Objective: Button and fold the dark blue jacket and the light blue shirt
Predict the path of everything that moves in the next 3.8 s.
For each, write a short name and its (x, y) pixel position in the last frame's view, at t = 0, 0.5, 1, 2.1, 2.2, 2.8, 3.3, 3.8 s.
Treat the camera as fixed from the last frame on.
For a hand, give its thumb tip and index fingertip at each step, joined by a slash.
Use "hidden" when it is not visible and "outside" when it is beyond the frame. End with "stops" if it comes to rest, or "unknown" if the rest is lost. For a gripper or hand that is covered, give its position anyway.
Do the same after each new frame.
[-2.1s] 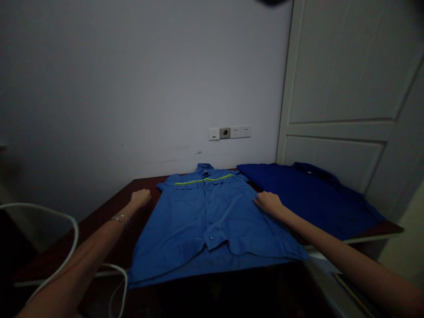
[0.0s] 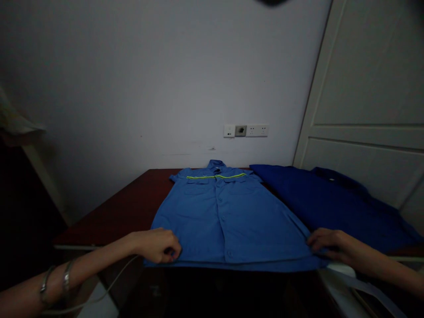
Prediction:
left hand: (170, 260)/(173, 265) (200, 189)/(201, 187) (193, 187)/(196, 184) (193, 175)/(195, 177) (181, 171)/(181, 171) (178, 172)/(176, 173) (182, 171)/(181, 170) (184, 165)/(183, 167)
right hand: (317, 254)/(313, 256) (249, 194)/(247, 189) (244, 190)/(243, 185) (224, 178)/(220, 175) (237, 172)/(233, 169) (251, 174)/(248, 173) (245, 172)/(247, 174) (241, 161)/(242, 163)

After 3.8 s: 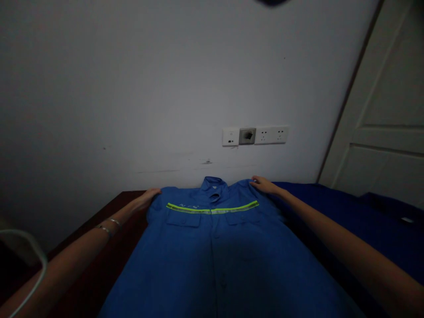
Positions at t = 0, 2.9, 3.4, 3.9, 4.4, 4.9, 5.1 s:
light blue shirt with reflective stripe: (213, 256) (217, 259) (213, 258) (214, 257) (212, 258) (217, 262) (219, 265)
left hand: (164, 193)/(163, 196) (137, 204)/(136, 208) unknown
right hand: (250, 183)/(251, 184) (129, 239)/(129, 233) (125, 240)/(124, 238) (125, 242)/(123, 242) (110, 259)/(114, 257) (161, 215)/(158, 208) (215, 220)/(216, 205)

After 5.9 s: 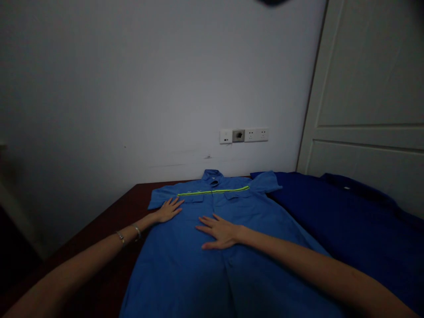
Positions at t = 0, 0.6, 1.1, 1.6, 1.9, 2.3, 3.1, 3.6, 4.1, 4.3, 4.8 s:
light blue shirt with reflective stripe: (221, 234) (215, 233) (214, 226) (209, 221) (208, 216) (209, 214) (210, 210) (211, 210) (210, 214) (210, 216) (211, 219)
left hand: (181, 209)/(184, 201) (175, 216)/(180, 207) (170, 216)/(176, 212) (190, 188)/(192, 186) (185, 186)/(185, 183) (184, 187)/(187, 184) (234, 183)/(234, 179) (246, 189)/(249, 185) (224, 189)/(226, 186) (214, 197)/(217, 189) (197, 185)/(199, 186)
right hand: (204, 250)/(195, 227) (179, 316)/(158, 281) (223, 201)/(217, 190) (262, 169)/(265, 168) (263, 175)/(265, 174) (267, 172)/(268, 173) (269, 169)/(267, 168) (249, 199)/(248, 192) (236, 185)/(236, 186) (225, 190)/(224, 186) (227, 186)/(226, 186)

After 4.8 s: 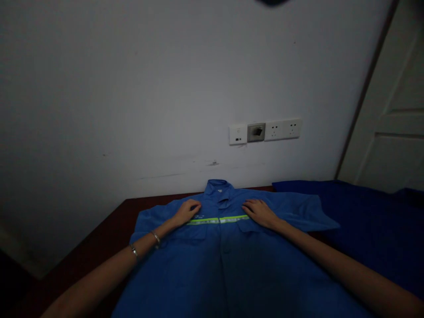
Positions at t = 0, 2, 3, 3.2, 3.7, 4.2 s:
light blue shirt with reflective stripe: (222, 262) (225, 257) (226, 274) (226, 288) (230, 301) outside
left hand: (200, 206)/(202, 205) (155, 202)/(155, 200) (152, 230)/(147, 217) (172, 252)/(175, 227) (175, 267)/(182, 244) (188, 315)/(194, 274)
right hand: (243, 208)/(241, 206) (203, 188)/(201, 187) (193, 216)/(191, 204) (221, 241)/(218, 221) (323, 302)/(305, 264) outside

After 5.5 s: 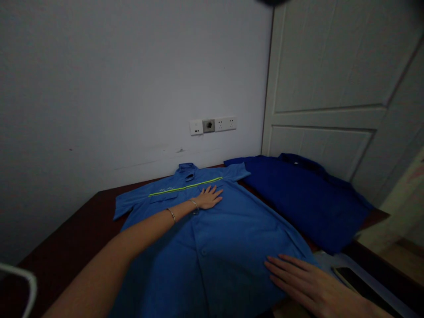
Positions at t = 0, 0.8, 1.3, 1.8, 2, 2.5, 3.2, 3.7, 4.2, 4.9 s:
light blue shirt with reflective stripe: (193, 229) (194, 230) (190, 225) (188, 223) (187, 221) (188, 215) (190, 216) (191, 217) (188, 210) (189, 208)
left hand: (222, 198)/(222, 190) (179, 195)/(181, 187) (150, 214)/(152, 204) (118, 233)/(121, 220) (105, 232)/(108, 226) (107, 226)/(121, 221) (164, 193)/(165, 186) (166, 191)/(166, 186) (174, 174)/(176, 174) (181, 171)/(181, 174)
right hand: (295, 297)/(269, 282) (211, 264)/(193, 250) outside/(120, 310) (148, 239)/(144, 230) (132, 273)/(119, 265) (106, 309)/(90, 294) (211, 175)/(211, 171) (214, 173)/(215, 169) (188, 171)/(188, 169) (191, 178)/(186, 177)

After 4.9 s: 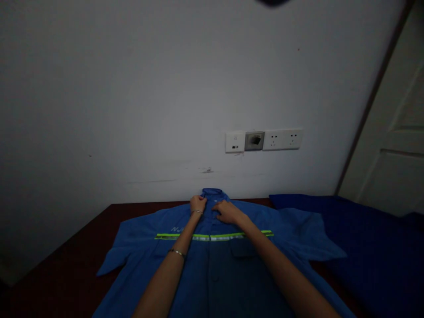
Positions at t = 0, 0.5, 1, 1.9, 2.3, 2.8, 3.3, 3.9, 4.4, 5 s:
right hand: (219, 216)/(212, 211) (219, 206)/(216, 202) (240, 199)/(238, 190) (219, 196)/(215, 195) (216, 198)/(212, 195) (216, 200)/(214, 200) (220, 192)/(217, 193) (220, 192)/(217, 193) (222, 195)/(216, 188) (230, 193)/(226, 191)

